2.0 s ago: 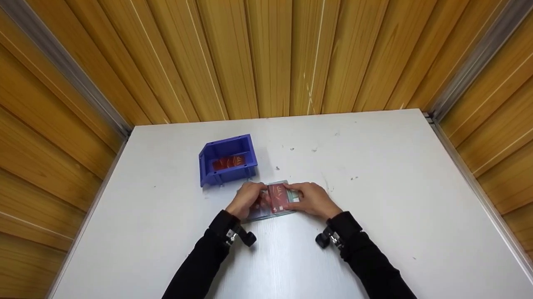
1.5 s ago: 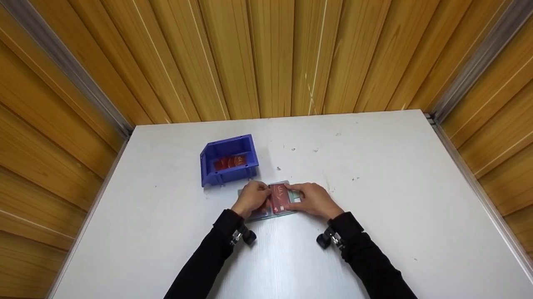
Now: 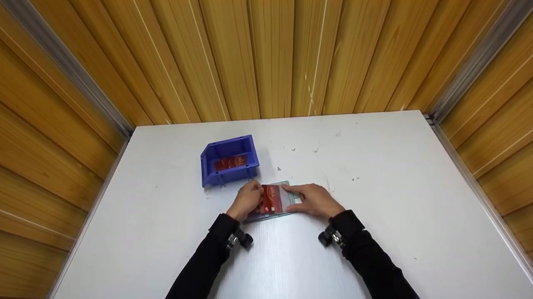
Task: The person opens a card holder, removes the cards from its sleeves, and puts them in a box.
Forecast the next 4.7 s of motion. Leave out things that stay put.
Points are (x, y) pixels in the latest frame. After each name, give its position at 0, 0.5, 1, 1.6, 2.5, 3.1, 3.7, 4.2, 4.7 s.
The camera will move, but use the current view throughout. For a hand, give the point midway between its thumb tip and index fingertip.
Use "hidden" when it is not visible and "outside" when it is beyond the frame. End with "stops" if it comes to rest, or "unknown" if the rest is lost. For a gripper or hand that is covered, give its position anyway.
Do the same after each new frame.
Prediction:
red VIP card: (271, 199) (259, 199) (243, 176) (223, 159) (227, 165) stops
left hand: (267, 194) (256, 193) (239, 172) (215, 156) (218, 168) (230, 160) (262, 205) (263, 207) (261, 186)
right hand: (288, 201) (288, 201) (288, 201) (288, 200) (289, 200) (288, 201) (289, 200) (288, 209) (275, 205)

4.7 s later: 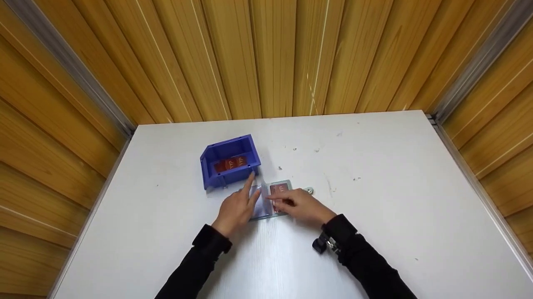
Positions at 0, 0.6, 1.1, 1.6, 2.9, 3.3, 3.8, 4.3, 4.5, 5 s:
red VIP card: (279, 194) (279, 194) (279, 194) (279, 194) (281, 198) (280, 198) (273, 197) (261, 198) (259, 199) (254, 180)
left hand: (262, 185) (260, 204) (260, 204) (270, 200) (276, 196) (278, 201) (270, 199) (259, 201) (257, 202) (250, 183)
right hand: (276, 205) (285, 201) (291, 199) stops

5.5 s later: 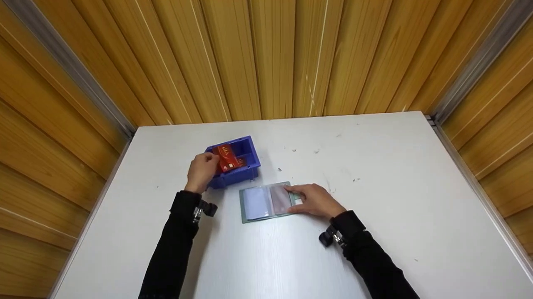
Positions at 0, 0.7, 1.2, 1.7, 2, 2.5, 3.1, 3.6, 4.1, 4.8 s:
left hand: (223, 161) (218, 172) (221, 170) (252, 183) (262, 205) (263, 208) (257, 193) (257, 205) (260, 205) (277, 198)
right hand: (290, 202) (290, 202) (290, 202) (290, 202) (290, 201) (291, 207) (277, 204) (285, 200) (291, 201) (291, 201)

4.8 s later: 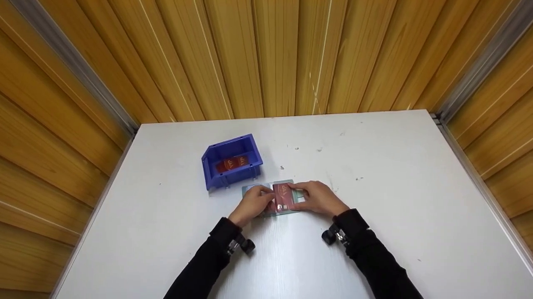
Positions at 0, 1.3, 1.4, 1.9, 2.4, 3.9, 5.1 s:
red VIP card: (283, 197) (283, 196) (282, 196) (267, 197) (260, 193) (227, 158) (231, 163)
left hand: (279, 197) (280, 200) (280, 200) (265, 198) (257, 194) (224, 159) (226, 158)

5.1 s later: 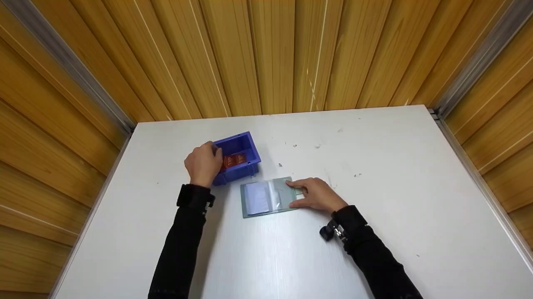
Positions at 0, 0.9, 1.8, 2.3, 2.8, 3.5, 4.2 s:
left hand: (224, 156) (260, 202) (261, 202) (260, 190) (261, 196) stops
right hand: (292, 197) (292, 197) (292, 205) (275, 206) (282, 201) (289, 198) (293, 198)

